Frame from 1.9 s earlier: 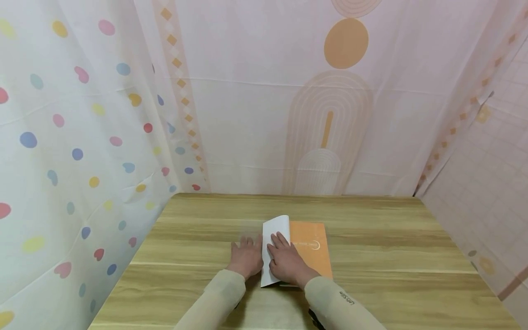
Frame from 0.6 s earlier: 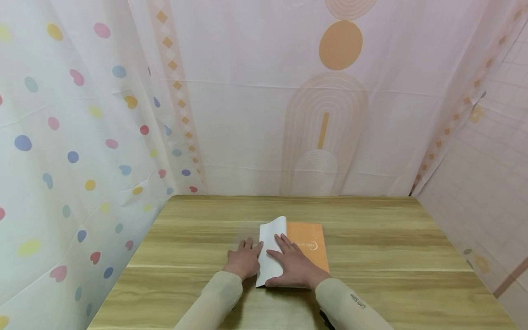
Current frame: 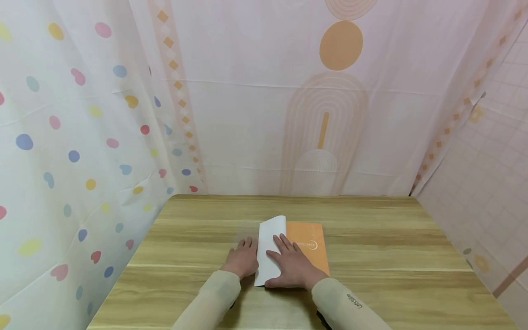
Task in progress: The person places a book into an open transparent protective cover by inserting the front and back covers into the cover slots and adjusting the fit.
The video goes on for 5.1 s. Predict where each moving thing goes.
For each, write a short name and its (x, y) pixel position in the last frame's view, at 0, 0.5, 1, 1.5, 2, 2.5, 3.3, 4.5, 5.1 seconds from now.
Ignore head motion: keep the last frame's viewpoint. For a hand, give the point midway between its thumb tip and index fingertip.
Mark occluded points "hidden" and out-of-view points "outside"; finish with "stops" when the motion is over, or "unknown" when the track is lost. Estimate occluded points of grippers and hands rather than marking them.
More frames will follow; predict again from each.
right hand: (254, 265) (254, 264) (253, 266) (251, 265) (256, 254) (258, 251) (260, 249) (257, 253) (260, 249)

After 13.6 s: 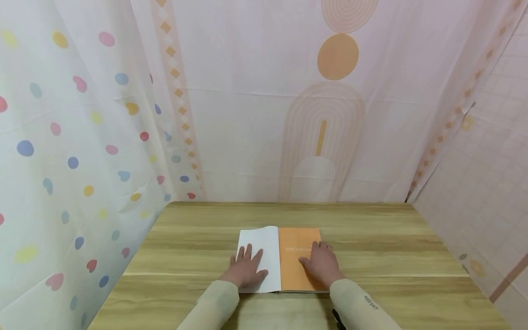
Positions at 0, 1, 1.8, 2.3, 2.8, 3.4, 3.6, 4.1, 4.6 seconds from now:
right hand: (295, 250) (302, 251) (306, 248) (307, 244) (308, 243) (310, 247) stops

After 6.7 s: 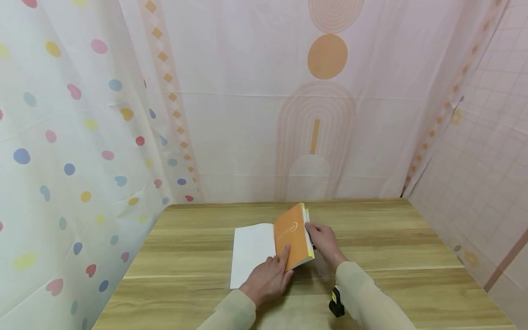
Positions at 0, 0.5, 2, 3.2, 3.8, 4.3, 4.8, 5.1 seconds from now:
left hand: (278, 256) (279, 256) (270, 235) (266, 228) (261, 225) (258, 224) (252, 225) (249, 230)
right hand: (292, 224) (288, 223) (278, 217) (275, 219) (273, 223) (276, 231) stops

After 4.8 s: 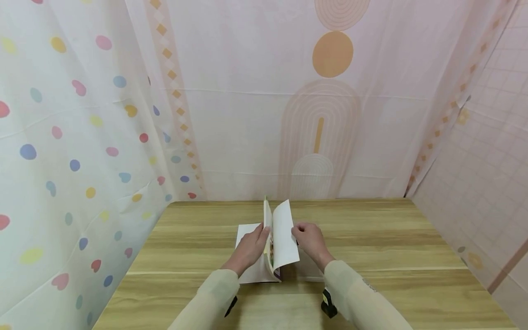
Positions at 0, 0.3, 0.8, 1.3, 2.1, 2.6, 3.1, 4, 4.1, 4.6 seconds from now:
left hand: (254, 223) (252, 228) (236, 236) (231, 240) (233, 243) (228, 244) (228, 246) (245, 234) (251, 235) (260, 241)
right hand: (280, 230) (280, 233) (279, 236) (279, 237) (277, 241) (279, 239) (279, 241) (276, 242) stops

